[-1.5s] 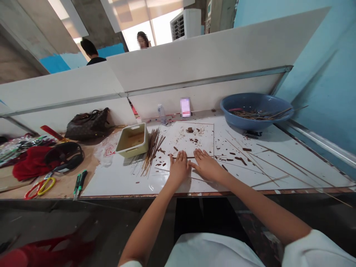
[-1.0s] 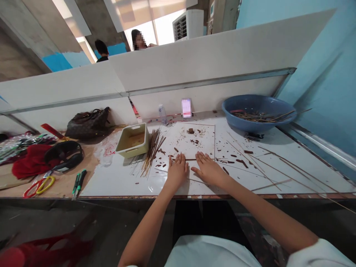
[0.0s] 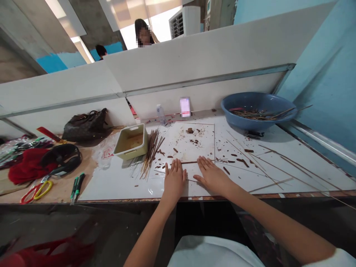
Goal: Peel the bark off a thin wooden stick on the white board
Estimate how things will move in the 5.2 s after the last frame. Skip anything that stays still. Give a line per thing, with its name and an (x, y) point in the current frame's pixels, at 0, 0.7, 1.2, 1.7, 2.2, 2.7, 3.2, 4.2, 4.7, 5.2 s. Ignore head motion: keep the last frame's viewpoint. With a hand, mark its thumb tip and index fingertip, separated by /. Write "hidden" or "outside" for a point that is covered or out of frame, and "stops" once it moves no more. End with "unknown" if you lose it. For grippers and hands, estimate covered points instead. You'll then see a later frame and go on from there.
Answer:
thin brown stick: (190, 162) (191, 167) (193, 168) (193, 170) (194, 171) (194, 170) (193, 170) (191, 167) stops
left hand: (184, 170)/(180, 160) (182, 184)/(181, 171) (188, 177)/(187, 166) (197, 170)/(199, 167) (205, 168)/(207, 169) (205, 169)/(208, 170) (206, 171)/(206, 168) (189, 173)/(188, 162) (188, 171)/(186, 162) (185, 172)/(183, 163)
right hand: (193, 175)/(196, 159) (203, 196)/(202, 174) (199, 186)/(200, 165) (210, 167)/(208, 169) (210, 168)/(208, 170) (212, 168)/(213, 171) (215, 168)/(214, 170) (191, 176)/(193, 161) (192, 176)/(195, 161) (194, 176)/(196, 161)

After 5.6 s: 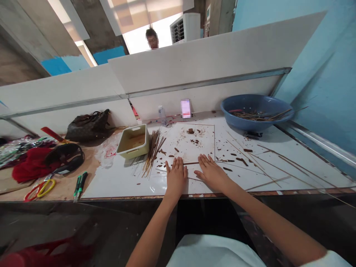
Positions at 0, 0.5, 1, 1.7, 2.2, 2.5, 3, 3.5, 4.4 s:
left hand: (185, 168)/(183, 159) (184, 168)/(182, 159) (183, 170)/(182, 161) (184, 179)/(182, 166) (183, 176)/(180, 165) (186, 172)/(183, 161) (196, 177)/(194, 166) (202, 168)/(204, 167) (204, 167)/(206, 169)
right hand: (194, 173)/(198, 159) (195, 173)/(198, 158) (196, 174)/(199, 159) (201, 182)/(200, 164) (200, 180)/(200, 162) (205, 173)/(205, 154) (201, 184)/(202, 164) (210, 165)/(208, 167) (215, 165)/(213, 168)

